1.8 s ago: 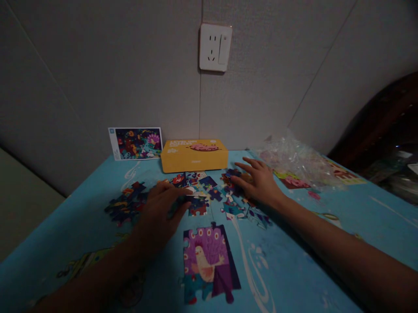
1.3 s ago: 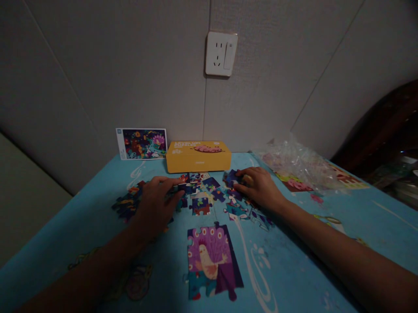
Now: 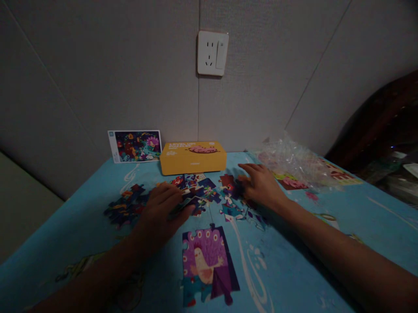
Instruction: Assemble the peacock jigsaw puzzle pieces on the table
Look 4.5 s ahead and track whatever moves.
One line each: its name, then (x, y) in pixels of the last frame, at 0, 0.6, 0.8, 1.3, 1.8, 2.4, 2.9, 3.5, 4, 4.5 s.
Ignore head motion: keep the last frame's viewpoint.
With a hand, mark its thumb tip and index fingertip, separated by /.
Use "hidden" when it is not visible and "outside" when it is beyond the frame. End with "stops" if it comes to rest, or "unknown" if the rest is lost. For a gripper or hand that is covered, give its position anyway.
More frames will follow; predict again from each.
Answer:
orange and teal puzzle piece: (248, 174) (249, 171) (228, 182) (207, 208) (218, 195) (213, 198) stops
dark navy and purple puzzle piece: (185, 203) (177, 184) (176, 182) (187, 193) (202, 203) hidden hidden hidden hidden hidden
left hand: (190, 203)/(184, 207) (179, 191)/(167, 200) (179, 190)/(169, 200) (191, 204)/(188, 203) (198, 215)/(199, 204) (186, 204)/(189, 196) unknown
right hand: (242, 181)/(237, 169) (246, 172)/(247, 172) (237, 189)/(226, 181) (220, 220)/(204, 194) (221, 209)/(211, 188) (234, 182)/(236, 157) (234, 189)/(231, 172) (236, 183)/(230, 177) (232, 190)/(225, 187) (230, 191)/(223, 189)

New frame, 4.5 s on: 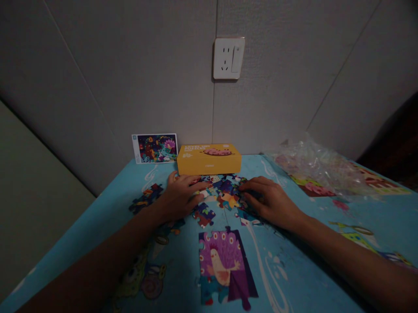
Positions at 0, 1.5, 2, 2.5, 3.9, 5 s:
red and navy puzzle piece: hidden (161, 211) (162, 211) (170, 185) hidden hidden
left hand: (198, 192)/(206, 188) (159, 206)/(162, 188) (159, 219)/(159, 202) (172, 185)/(165, 184) (153, 201)/(143, 196) (150, 221)/(148, 209)

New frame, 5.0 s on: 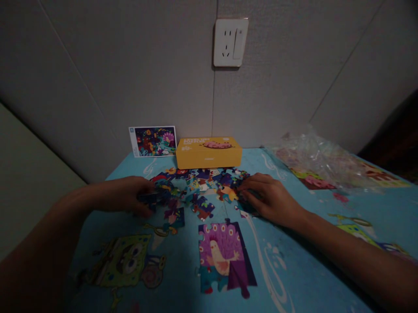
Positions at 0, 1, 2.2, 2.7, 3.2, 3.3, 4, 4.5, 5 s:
blue puzzle piece with yellow streaks: (150, 200) (211, 214) (212, 223) stops
left hand: (149, 214)/(147, 203) (200, 219)/(214, 207) (201, 222)/(214, 212) (208, 233)/(213, 211) (209, 234)/(216, 228) (210, 233)/(217, 227) (206, 235)/(218, 229) (206, 235)/(216, 232) (206, 235)/(212, 235)
right hand: (244, 191)/(238, 193) (237, 263)/(234, 242) (235, 244)/(237, 239) (236, 246)/(237, 240) (234, 237)/(233, 236) stops

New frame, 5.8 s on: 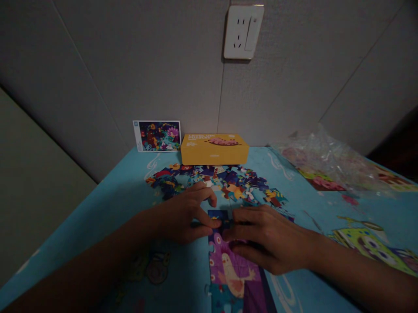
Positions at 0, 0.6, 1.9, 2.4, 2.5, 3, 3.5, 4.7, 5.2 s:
assembled peacock puzzle section: (236, 272) (236, 272) (236, 272) (236, 272) (236, 272) (233, 268) (233, 264) stops
orange and teal puzzle piece: (234, 191) (234, 191) (234, 191) (234, 191) (234, 191) (234, 191) (234, 191) (233, 191) (248, 174)
left hand: (212, 231)/(217, 233) (212, 232)/(218, 233) (204, 225)/(222, 220) (204, 220)/(222, 211) (204, 220)/(222, 213) (201, 225)/(233, 217) (204, 219)/(230, 212) (201, 197)/(209, 191) (194, 188)/(200, 183)
right hand: (234, 251)/(227, 246) (235, 246)/(226, 241) (256, 233)/(248, 235) (252, 232)/(251, 239) (250, 232)/(249, 238) (243, 228)/(237, 235) (242, 223)/(234, 230) (241, 196)/(244, 198) (254, 177)/(258, 181)

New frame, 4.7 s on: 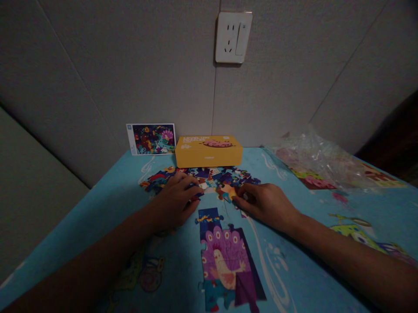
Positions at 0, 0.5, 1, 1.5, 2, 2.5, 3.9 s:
orange and teal puzzle piece: (227, 192) (243, 175) (239, 178) stops
teal and white puzzle piece: hidden (246, 208) (246, 208) (241, 200) (238, 188) stops
left hand: (196, 199)/(204, 193) (189, 191)/(195, 185) (184, 186)/(191, 185) (180, 179)/(184, 176) (172, 175)/(177, 174) (173, 180)/(170, 170) (182, 180)/(177, 165)
right hand: (236, 197)/(239, 199) (248, 178)/(252, 182) (242, 199)/(242, 194) (240, 204)/(240, 197) (244, 197)/(242, 197) (244, 199)/(241, 199) (244, 202)/(241, 203)

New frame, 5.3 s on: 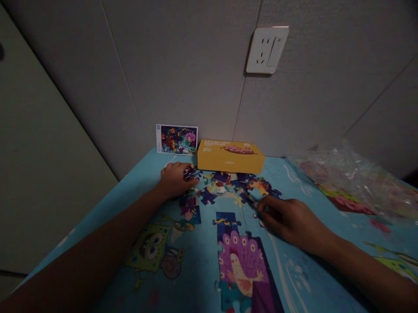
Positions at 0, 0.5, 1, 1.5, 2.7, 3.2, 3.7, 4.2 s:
navy puzzle piece with red and white pattern: (189, 174) (187, 171) (184, 167) (186, 173) hidden hidden hidden hidden
purple and magenta puzzle piece: (190, 202) (190, 202) (190, 202) (190, 202) (190, 202) (190, 202) (190, 203) (189, 166)
left hand: (196, 180)/(191, 167) (194, 180)/(188, 162) (192, 171)/(187, 157) (192, 179)/(188, 163) (186, 180)/(194, 171) (194, 190)/(193, 186) (192, 204)/(190, 191) (191, 172)/(192, 164)

